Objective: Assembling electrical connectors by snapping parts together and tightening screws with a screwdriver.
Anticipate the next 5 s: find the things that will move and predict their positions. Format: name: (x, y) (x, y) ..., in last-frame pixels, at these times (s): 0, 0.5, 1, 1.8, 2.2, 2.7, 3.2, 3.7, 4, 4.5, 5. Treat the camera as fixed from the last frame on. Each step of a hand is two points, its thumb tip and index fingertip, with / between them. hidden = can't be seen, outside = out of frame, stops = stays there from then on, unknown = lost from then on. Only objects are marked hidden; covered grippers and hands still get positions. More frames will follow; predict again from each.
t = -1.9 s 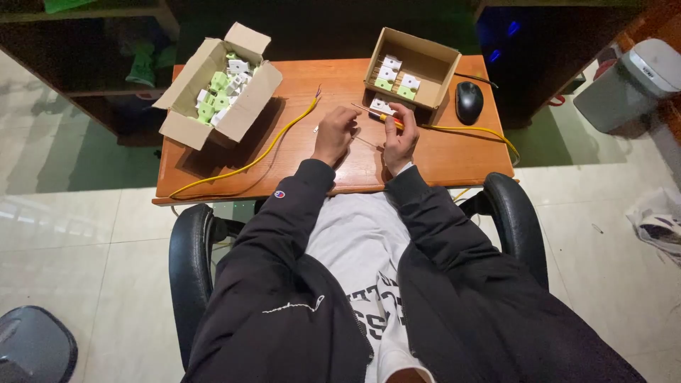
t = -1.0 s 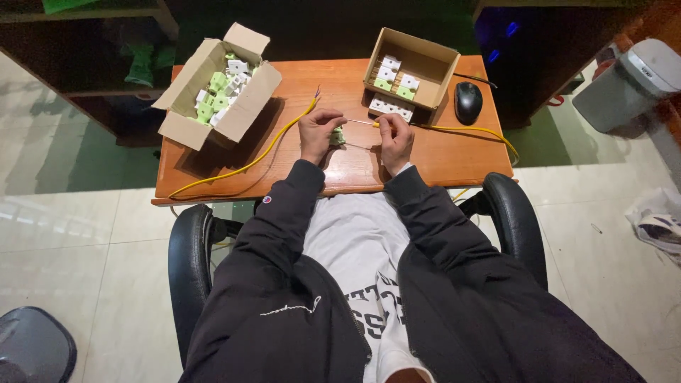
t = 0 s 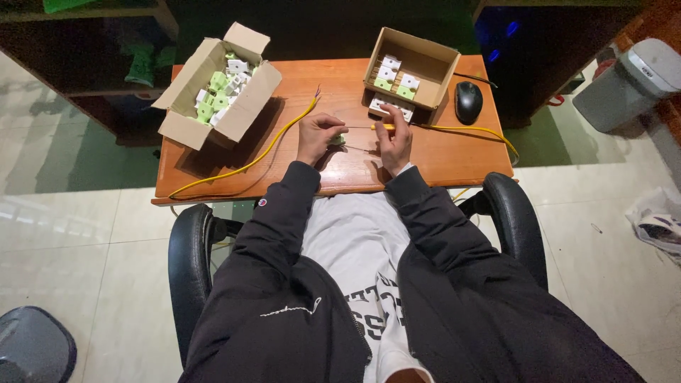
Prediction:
yellow-handled screwdriver: (376, 128) (375, 129) (374, 129) (374, 129) (374, 129) (379, 118) (362, 125) stops
small metal plug pin: hidden hidden hidden hidden hidden (341, 123) (347, 126) (354, 129) stops
left hand: (353, 130)/(346, 121) (352, 129)/(344, 114) (350, 128)/(341, 109) (350, 127)/(341, 109) (350, 128)/(341, 112) (345, 124)/(337, 108) (361, 131)/(354, 113) (361, 133)/(354, 112) (364, 136)/(355, 111) (322, 92)/(315, 83) (320, 100)/(327, 95)
right hand: (379, 121)/(381, 104) (382, 118)/(376, 109) (380, 119)/(376, 106) (382, 117)/(373, 111) (378, 119)/(374, 106) (382, 119)/(381, 108) (343, 143)/(350, 130) (354, 130)/(357, 135) stops

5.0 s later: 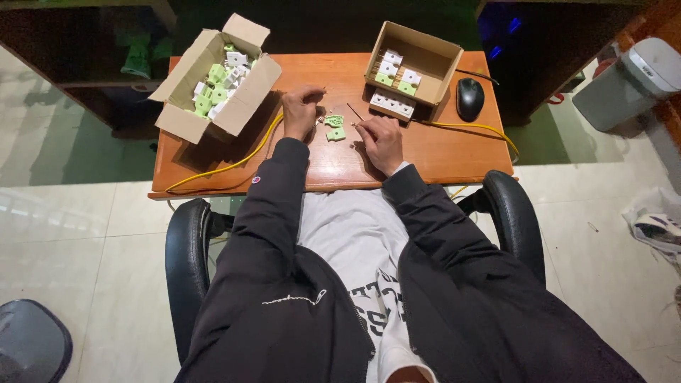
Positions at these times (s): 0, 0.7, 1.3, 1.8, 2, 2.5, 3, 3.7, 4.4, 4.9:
yellow cable with stripped end: (256, 151) (257, 166) (254, 162) (255, 162) (255, 164) (255, 167) stops
small metal plug pin: (354, 124) (349, 130) hidden hidden hidden hidden hidden hidden hidden (333, 108)
left hand: (320, 96)/(328, 90) (342, 116)/(342, 115) (349, 120)/(348, 122) (349, 121)/(349, 120) (349, 122)/(349, 121) (349, 121)/(349, 122) (344, 116)/(345, 116) (346, 118)/(346, 118) (344, 116)/(345, 116) (329, 111)/(330, 95)
right hand: (355, 126)/(357, 129) (350, 134)/(352, 132) (335, 138)/(346, 119) (348, 119)/(351, 121) (346, 118)/(351, 120) (346, 118)/(354, 121) (351, 114)/(356, 113) (345, 118)/(349, 118) (347, 117)/(347, 116) (350, 134)/(354, 134)

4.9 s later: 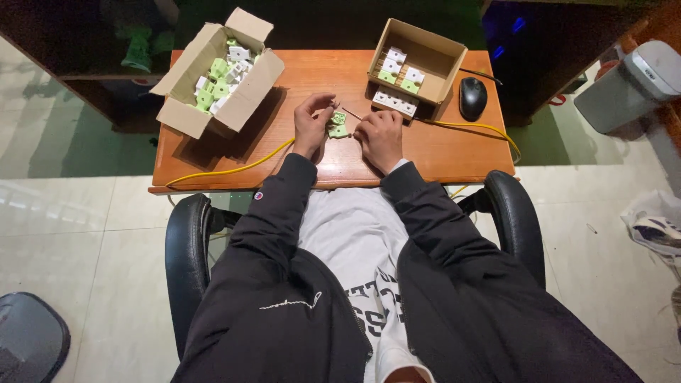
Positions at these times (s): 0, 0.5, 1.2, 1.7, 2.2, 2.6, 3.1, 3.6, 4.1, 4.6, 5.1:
yellow cable with stripped end: (253, 164) (254, 166) (255, 167) (255, 167) (256, 169) (257, 171) (257, 171) (257, 172) (256, 174) stops
small metal plug pin: (336, 104) (340, 107) (346, 111) (347, 112) (347, 114) (347, 114) (345, 113) (342, 112) (340, 111) (337, 111) hidden
left hand: (333, 107)/(334, 92) (335, 107)/(338, 99) (338, 113)/(344, 106) (341, 116)/(345, 109) (347, 116)/(345, 109) (347, 115)/(346, 113) (352, 120)/(349, 113) (346, 118)/(347, 115) stops
right hand: (353, 131)/(358, 131) (354, 127)/(358, 127) (350, 112)/(349, 110) (350, 113)/(353, 97) (348, 114)/(352, 97) (348, 113)/(347, 106) (350, 113)/(350, 107) (347, 123)/(347, 117) (352, 122)/(354, 122) (362, 130)/(365, 117) (370, 115)/(371, 106)

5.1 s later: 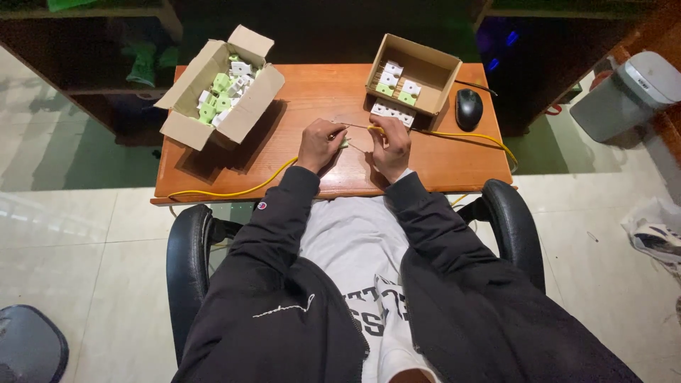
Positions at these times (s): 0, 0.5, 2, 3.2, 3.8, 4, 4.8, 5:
yellow-handled screwdriver: (371, 129) (353, 126) hidden hidden hidden hidden hidden hidden
left hand: (346, 131)/(345, 128) (345, 131)/(344, 128) (341, 135)/(335, 140) stops
right hand: (368, 125)/(369, 116) (350, 124)/(338, 111) (340, 130)/(341, 123) (335, 128)/(341, 120) (335, 134)/(343, 127) (338, 129)/(337, 124) (335, 130)/(340, 114) (336, 127)/(339, 110)

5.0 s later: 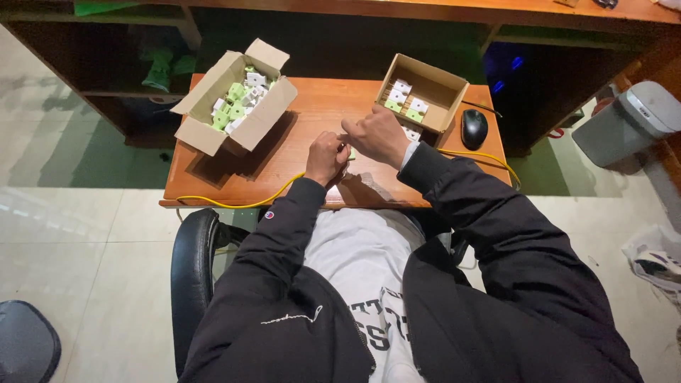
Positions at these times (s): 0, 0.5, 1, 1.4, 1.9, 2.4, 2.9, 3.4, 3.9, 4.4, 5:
yellow-handled screwdriver: hidden hidden (363, 124) (362, 134) (357, 136) (344, 128) (331, 151) (348, 138) (374, 129) (373, 131) (349, 150)
small metal plug pin: hidden hidden hidden (335, 118) (334, 119) (331, 119) (328, 119) (325, 119) (348, 123) (347, 126) hidden
left hand: (348, 146)/(342, 149) (347, 146)/(339, 147) (345, 135)/(344, 132) (336, 121)/(334, 119) (342, 133)/(327, 107) (336, 128)/(335, 121) (324, 123)/(322, 116) (323, 124)/(321, 116) (348, 131)/(345, 122) (346, 131)/(347, 126) (333, 129)/(332, 127)
right hand: (344, 140)/(347, 125) (339, 146)/(347, 139) (348, 132)/(355, 122) (347, 138)/(346, 121) (344, 134)/(344, 133) (333, 126)/(336, 126) (329, 153)/(326, 146) (340, 138)/(341, 135) (351, 128)/(349, 121) (346, 130)/(344, 126) (346, 155)/(339, 145)

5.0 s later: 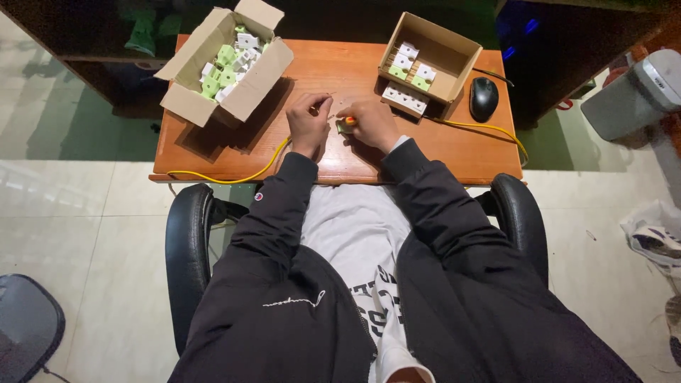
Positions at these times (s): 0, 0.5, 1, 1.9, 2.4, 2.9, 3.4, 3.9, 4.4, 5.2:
yellow-handled screwdriver: (349, 121) (344, 116) (369, 115) (370, 113) (366, 119) (367, 120) (367, 118) (365, 118) (366, 118) (363, 123)
left hand: (331, 98)/(331, 96) (334, 100)/(333, 97) (346, 108)/(347, 96) (352, 111)/(353, 103) (350, 110)/(351, 104) (350, 113)/(350, 105) (348, 112)/(349, 112) (349, 113)/(349, 112) (349, 111)/(346, 108) (344, 107)/(343, 107)
right hand: (345, 126)/(338, 116) (341, 123)/(339, 110) (354, 109)/(353, 109) (356, 106)/(358, 91) (354, 108)/(351, 110) (357, 108)/(355, 112) (361, 109)/(353, 113) (355, 109)/(348, 106) (352, 110)/(352, 103) (347, 112)/(355, 105)

